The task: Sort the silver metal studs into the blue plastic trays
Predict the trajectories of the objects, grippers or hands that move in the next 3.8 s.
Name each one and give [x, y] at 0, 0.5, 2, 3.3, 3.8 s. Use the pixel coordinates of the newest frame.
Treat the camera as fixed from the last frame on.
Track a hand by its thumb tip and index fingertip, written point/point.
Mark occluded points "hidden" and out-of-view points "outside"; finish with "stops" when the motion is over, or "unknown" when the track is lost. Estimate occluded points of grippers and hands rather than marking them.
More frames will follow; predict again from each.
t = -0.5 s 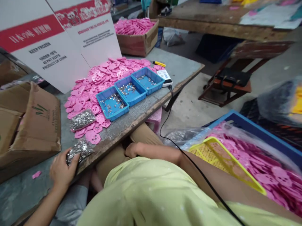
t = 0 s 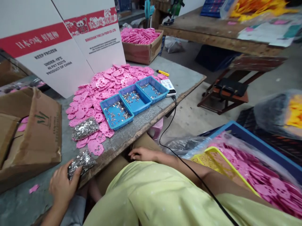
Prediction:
clear bag of silver studs: [82, 163] hidden [84, 171] [71, 161] [71, 161]
clear bag of silver studs: [85, 129] [85, 129] [85, 129] [81, 129] [77, 129]
blue plastic tray: [117, 112] [117, 112] [113, 119] [110, 124] [108, 124]
right hand: [135, 159]/[129, 158] [186, 145]/[193, 152] [122, 134]/[121, 133] [118, 140]/[117, 140] [117, 141]/[114, 141]

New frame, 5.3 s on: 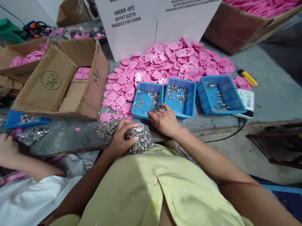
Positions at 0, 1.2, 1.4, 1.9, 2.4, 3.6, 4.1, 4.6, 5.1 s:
clear bag of silver studs: [140, 138] [147, 128] [147, 128] [147, 120] [147, 119] [151, 119] [151, 119] [152, 123] [152, 128]
blue plastic tray: [148, 100] [146, 73] [144, 76] [146, 78] stops
left hand: [136, 137]/[138, 126] [142, 123]/[143, 115] [142, 123]/[141, 113] [142, 115]/[140, 105] [144, 122]/[138, 106] [146, 108]/[148, 112] [146, 113]/[149, 107] [148, 114]/[149, 115] [147, 115]/[150, 117]
right hand: [149, 118]/[148, 116] [131, 85]/[135, 84] [130, 92]/[135, 84] [163, 109]/[163, 101] [153, 119]/[150, 114] [155, 105]/[158, 109] [154, 111]/[156, 114] [151, 114]/[153, 116] [152, 115]/[154, 120]

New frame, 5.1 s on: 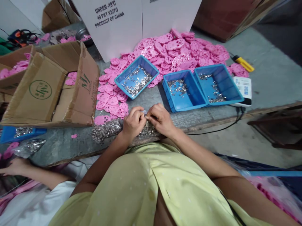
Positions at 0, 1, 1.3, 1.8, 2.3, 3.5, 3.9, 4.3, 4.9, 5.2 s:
clear bag of silver studs: [147, 127] [146, 110] [146, 110] [144, 114] [146, 113] [149, 110] stops
left hand: [141, 115]/[143, 117] [138, 103]/[137, 106] [140, 104]/[139, 106] [140, 108]/[139, 111] [141, 109]/[139, 106] [143, 110]/[144, 106] [144, 109]/[146, 109] stops
right hand: [144, 116]/[148, 120] [154, 107]/[153, 106] [147, 104]/[148, 109] [146, 106]/[146, 110] [149, 108]/[149, 110] [157, 96]/[160, 97] [147, 107]/[149, 111] [147, 108]/[147, 109] [146, 104]/[149, 108] [149, 101]/[151, 105]

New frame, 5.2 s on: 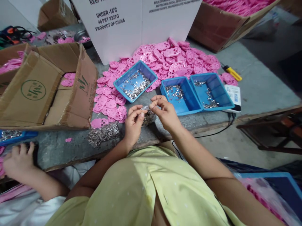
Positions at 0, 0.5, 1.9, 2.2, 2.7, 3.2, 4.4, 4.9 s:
left hand: [143, 113]/[146, 112] [144, 113]/[146, 113] [142, 117]/[141, 118] [143, 117]/[141, 118] [143, 117]/[141, 118] [143, 116]/[141, 116] [143, 124]/[147, 123] [133, 84]/[137, 78]
right hand: [148, 105]/[151, 109] [149, 106]/[151, 109] [222, 81]/[217, 88] unknown

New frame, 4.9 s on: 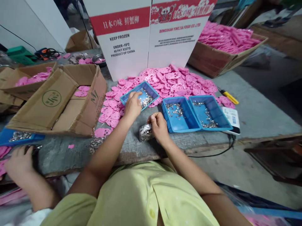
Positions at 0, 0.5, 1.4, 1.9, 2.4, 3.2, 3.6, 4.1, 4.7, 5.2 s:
clear bag of silver studs: [145, 132] [145, 131] [145, 130] [146, 132] [148, 131] [147, 131] [147, 131] [148, 130] [151, 130] [152, 130]
left hand: [138, 100]/[142, 95] [142, 97]/[139, 95] [143, 103]/[143, 103] [149, 118]/[148, 117] [148, 119]/[146, 119] [147, 120]/[144, 118] [149, 118]/[145, 114] [149, 117]/[146, 115] [152, 121]/[144, 117] [153, 121]/[146, 116]
right hand: [151, 114]/[151, 120] [150, 115]/[150, 119] [151, 114]/[151, 118] [151, 114]/[152, 118] [145, 99]/[143, 98] [140, 100]/[137, 100] [140, 96]/[141, 96] [149, 115]/[151, 115] [151, 117]/[154, 117] [154, 117]/[157, 119]

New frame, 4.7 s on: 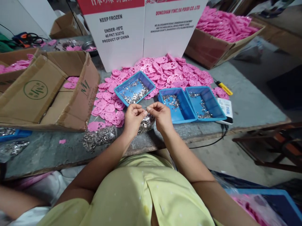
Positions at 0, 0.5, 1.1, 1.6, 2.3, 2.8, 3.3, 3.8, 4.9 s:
clear bag of silver studs: [147, 122] [148, 122] [147, 122] [146, 121] [145, 124] [147, 121] [146, 122] [144, 120] [179, 126]
blue plastic tray: [205, 104] [205, 104] [205, 104] [205, 104] [205, 104] [205, 104] [199, 99] [204, 100] [196, 109]
left hand: [148, 112]/[139, 108] [149, 113]/[141, 108] [149, 112]/[141, 107] [146, 109]/[144, 110] [145, 108]/[142, 110] [148, 107]/[143, 108] [147, 118]/[144, 111] [145, 123]/[143, 113] [183, 128]/[175, 110]
right hand: [147, 108]/[150, 109] [150, 108]/[152, 111] [151, 106]/[153, 109] [147, 105]/[149, 107] [141, 92]/[143, 91] [142, 105]/[146, 109] [201, 101]/[199, 100] [188, 109]/[191, 105] [209, 120]/[188, 116]

